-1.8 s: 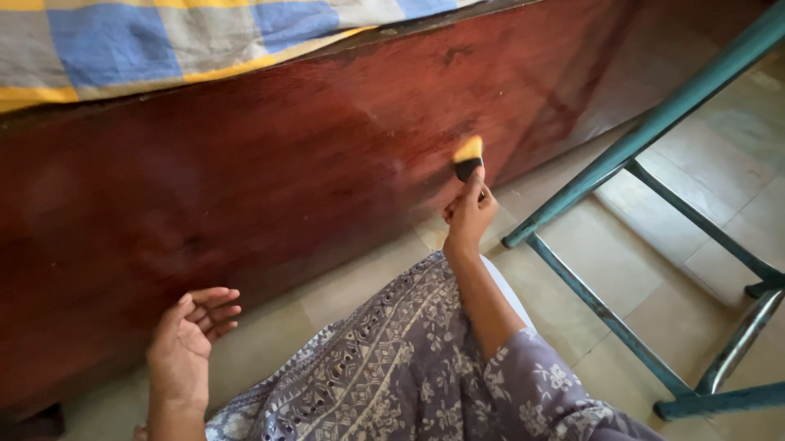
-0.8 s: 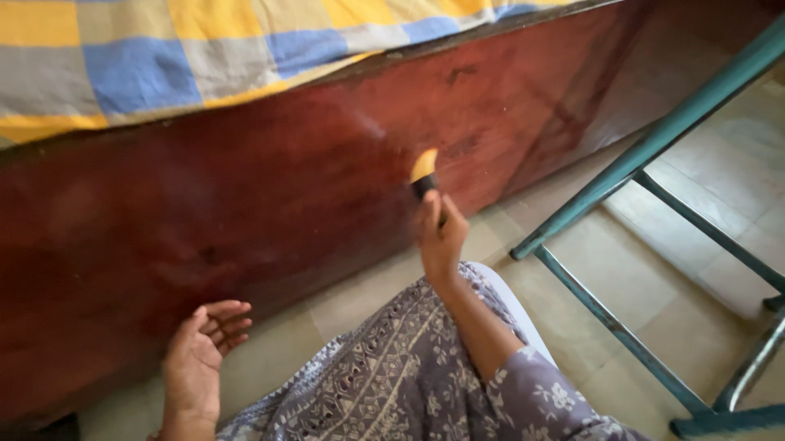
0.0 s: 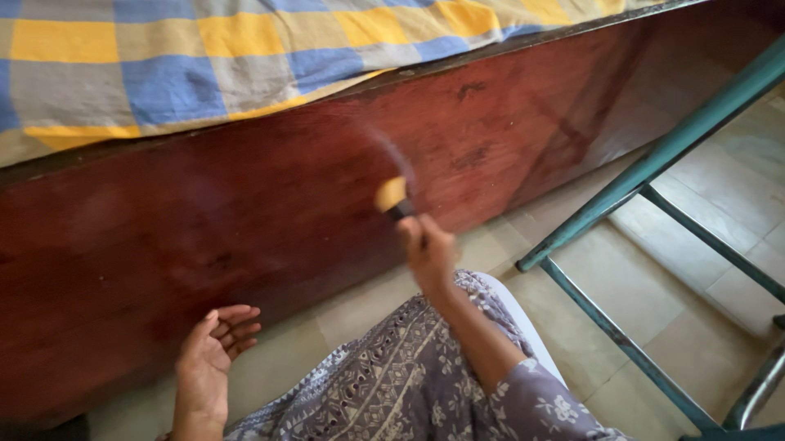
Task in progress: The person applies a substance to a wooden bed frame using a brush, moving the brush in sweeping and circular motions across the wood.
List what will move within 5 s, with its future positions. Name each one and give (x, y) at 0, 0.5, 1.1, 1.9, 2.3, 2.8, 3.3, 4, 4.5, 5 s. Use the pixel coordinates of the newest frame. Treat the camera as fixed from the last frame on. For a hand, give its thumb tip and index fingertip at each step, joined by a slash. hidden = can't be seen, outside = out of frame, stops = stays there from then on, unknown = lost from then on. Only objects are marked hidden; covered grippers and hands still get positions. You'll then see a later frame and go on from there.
black-handled brush with yellow bristles: (397, 205) (469, 188) (469, 186) (458, 178) (371, 203) (407, 190) (455, 185) (448, 187) (431, 188) (360, 228)
left hand: (210, 315)/(246, 309) (214, 314)/(249, 310) (213, 316)/(249, 311) (221, 315)/(255, 311) (221, 315)/(254, 311) (223, 314)/(258, 312) (224, 312)/(258, 310) (222, 311)/(256, 309) (184, 320)/(243, 289) (115, 351)/(210, 287)
right hand: (407, 221)/(408, 238) (478, 199)/(460, 218) (480, 196)/(462, 220) (463, 193)/(446, 211) (382, 218)/(390, 237) (423, 207)/(416, 234) (468, 195)/(449, 226) (461, 199)/(443, 228) (446, 205)/(431, 226) (374, 240)/(380, 255)

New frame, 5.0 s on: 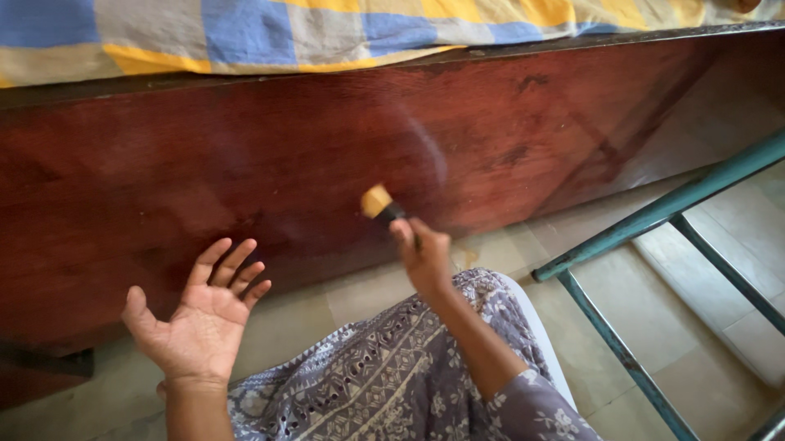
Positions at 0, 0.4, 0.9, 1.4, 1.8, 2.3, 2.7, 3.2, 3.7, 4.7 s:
black-handled brush with yellow bristles: (385, 209) (481, 186) (485, 181) (388, 211) (496, 186) (473, 183) (442, 189) (501, 189) (430, 190) (493, 181)
right hand: (398, 224)/(400, 240) (490, 202)/(468, 219) (499, 199)/(473, 220) (405, 222)/(406, 243) (506, 201)/(481, 224) (485, 205)/(463, 222) (454, 203)/(444, 224) (511, 199)/(484, 225) (440, 206)/(431, 226) (501, 195)/(478, 218)

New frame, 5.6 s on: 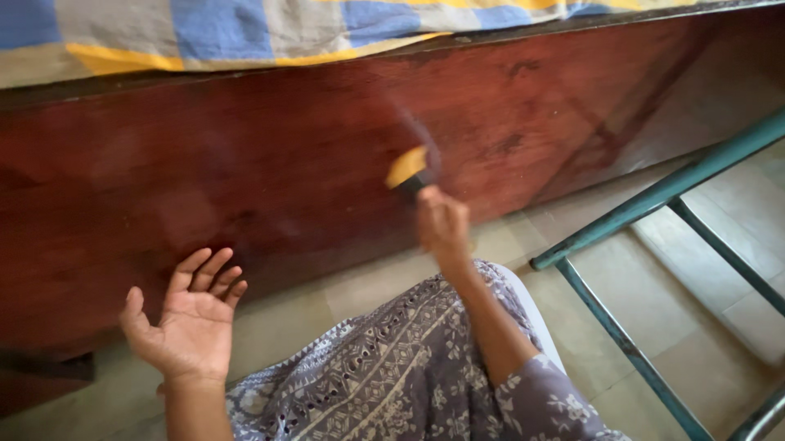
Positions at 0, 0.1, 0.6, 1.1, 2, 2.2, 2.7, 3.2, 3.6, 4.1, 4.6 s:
black-handled brush with yellow bristles: (413, 179) (398, 188) (432, 170) (398, 236) (507, 178) (471, 170) (490, 169) (386, 190) (489, 164) (468, 159) (427, 176)
right hand: (433, 194)/(422, 204) (414, 200)/(411, 226) (447, 185)/(437, 211) (401, 232)/(418, 239) (528, 183)/(504, 206) (479, 188)/(463, 210) (505, 181)/(483, 204) (396, 208)/(398, 221) (494, 178)/(477, 203) (480, 174)/(465, 203) (441, 188)/(442, 223)

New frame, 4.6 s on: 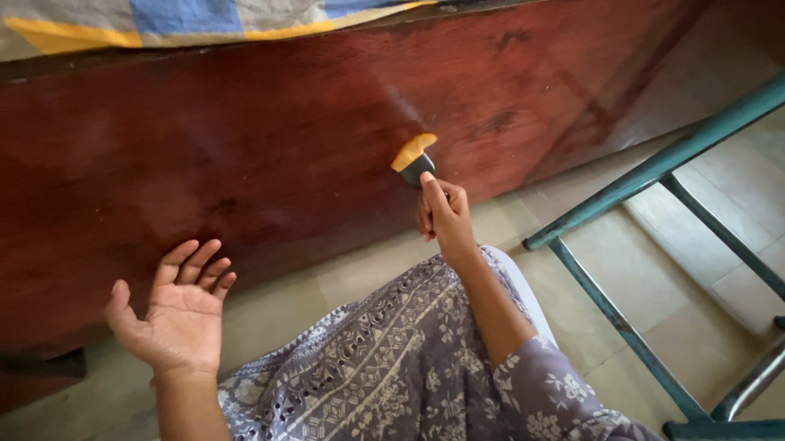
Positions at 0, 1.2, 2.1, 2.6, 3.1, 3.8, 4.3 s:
black-handled brush with yellow bristles: (417, 163) (471, 152) (378, 183) (470, 138) (484, 142) (495, 169) (505, 165)
right hand: (431, 175)/(433, 211) (476, 168)/(458, 193) (396, 193)/(400, 218) (482, 157)/(466, 181) (497, 151)/(477, 182) (504, 175)/(486, 195) (516, 173)/(501, 193)

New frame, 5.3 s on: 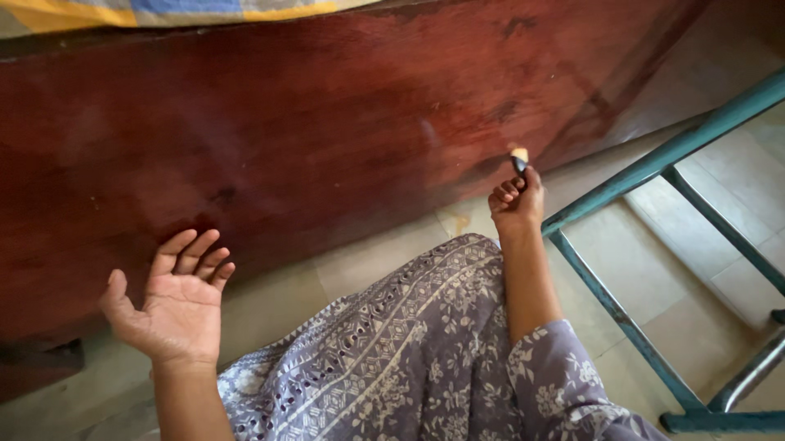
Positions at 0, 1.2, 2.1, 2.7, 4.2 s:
black-handled brush with yellow bristles: (519, 163) (527, 152) (506, 176) (513, 162) (437, 173)
right hand: (531, 165)/(523, 185) (535, 162)/(522, 184) (517, 174)/(506, 187) (521, 166)/(506, 183) (440, 175)/(434, 218)

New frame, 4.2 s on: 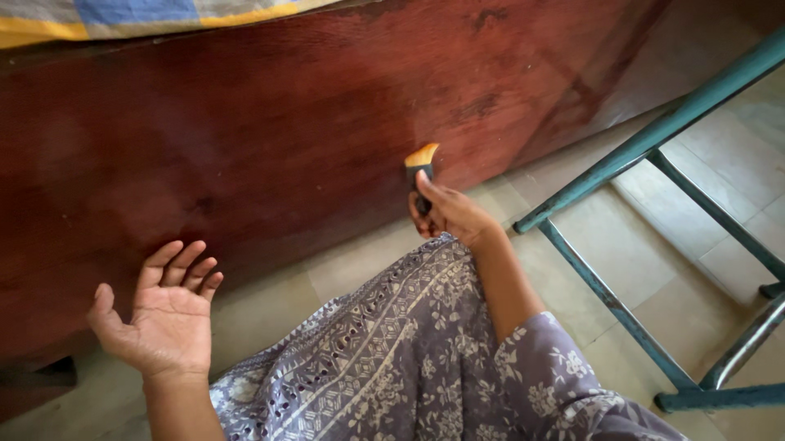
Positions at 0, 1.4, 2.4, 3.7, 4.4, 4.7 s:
black-handled brush with yellow bristles: (420, 170) (490, 172) (496, 143) (367, 180) (422, 149) (487, 134)
right hand: (422, 172)/(419, 216) (494, 186)/(490, 184) (507, 151)/(507, 153) (385, 195)/(387, 200) (439, 160)/(437, 158) (495, 154)/(488, 160)

